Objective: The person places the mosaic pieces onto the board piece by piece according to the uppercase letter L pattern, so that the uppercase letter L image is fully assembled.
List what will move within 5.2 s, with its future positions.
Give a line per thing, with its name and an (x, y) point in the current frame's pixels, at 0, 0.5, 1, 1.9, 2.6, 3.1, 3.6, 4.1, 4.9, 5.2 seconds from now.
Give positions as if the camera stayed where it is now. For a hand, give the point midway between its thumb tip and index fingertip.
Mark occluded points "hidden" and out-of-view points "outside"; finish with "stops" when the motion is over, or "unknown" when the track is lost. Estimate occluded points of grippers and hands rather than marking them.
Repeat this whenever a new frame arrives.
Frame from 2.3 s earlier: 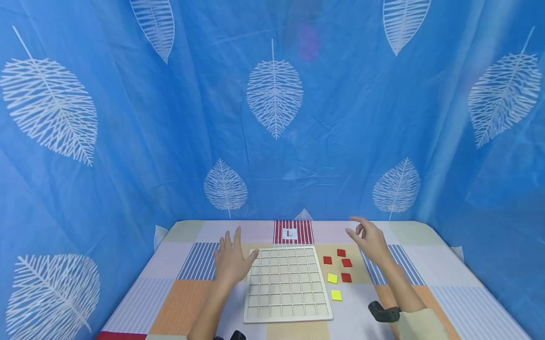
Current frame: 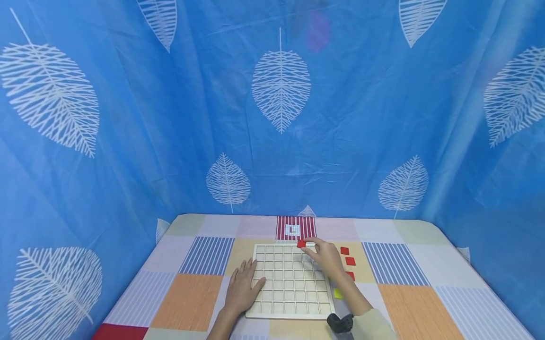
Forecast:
red square tile: (301, 244) (284, 249) (278, 256) stops
red square tile: (345, 250) (345, 250) (345, 250) hidden (344, 250) (344, 249) (317, 245) (284, 255) (278, 265) (278, 265)
right hand: (304, 246) (285, 250) (281, 256) (324, 242) (349, 251) (346, 250) (320, 246) (286, 257) (281, 264) (294, 261)

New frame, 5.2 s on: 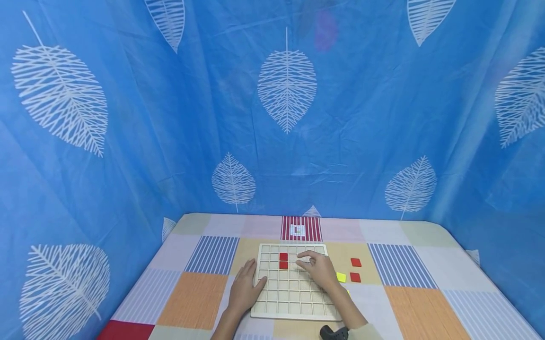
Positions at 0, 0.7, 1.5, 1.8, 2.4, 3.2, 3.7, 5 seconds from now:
red square tile: (356, 263) (356, 263) (353, 259) (344, 256) (310, 252) (283, 272) stops
right hand: (299, 261) (354, 255) (356, 261) (347, 259) (312, 255) (284, 274) (284, 274) (360, 275)

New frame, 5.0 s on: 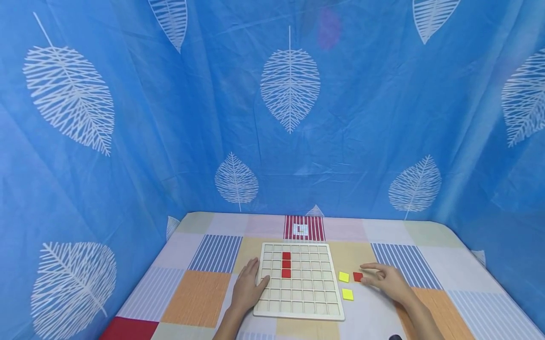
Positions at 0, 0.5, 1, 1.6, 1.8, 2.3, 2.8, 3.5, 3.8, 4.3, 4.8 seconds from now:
red square tile: (358, 277) (359, 276) (355, 268) (325, 260) (313, 263) (289, 277) (287, 283) stops
right hand: (363, 274) (362, 278) (360, 270) (328, 263) (316, 266) (292, 280) (289, 284) (297, 280) (318, 272) (347, 273) (348, 277)

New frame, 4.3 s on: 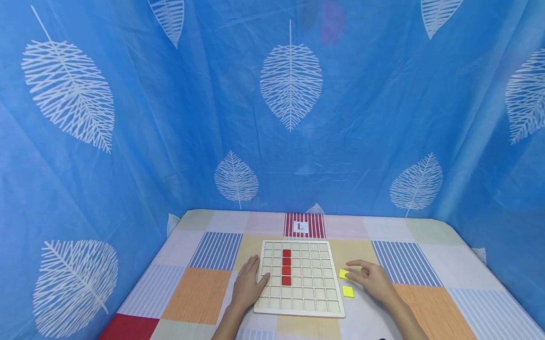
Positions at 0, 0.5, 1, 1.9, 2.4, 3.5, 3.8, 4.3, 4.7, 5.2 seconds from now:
yellow square tile: (343, 274) (345, 273) (338, 265) (304, 275) (296, 281) stops
yellow square tile: (347, 292) (347, 292) (347, 292) (347, 292) (347, 292) (347, 292) (347, 292) (348, 291) (348, 287) (337, 273)
right hand: (347, 271) (348, 275) (342, 267) (308, 277) (299, 283) (330, 278) (344, 281) (352, 294) (352, 290) (341, 276)

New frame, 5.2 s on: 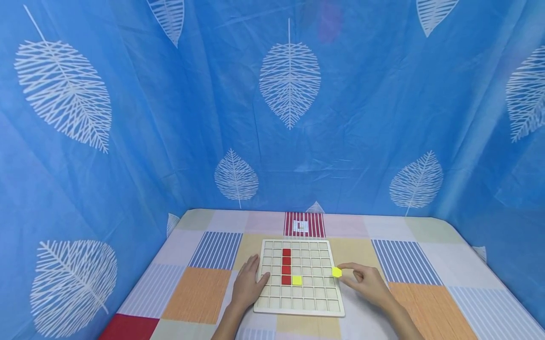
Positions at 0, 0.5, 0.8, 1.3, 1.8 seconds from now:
yellow square tile: (336, 272) (316, 273) (310, 278) stops
right hand: (341, 275) (320, 277) (313, 280) stops

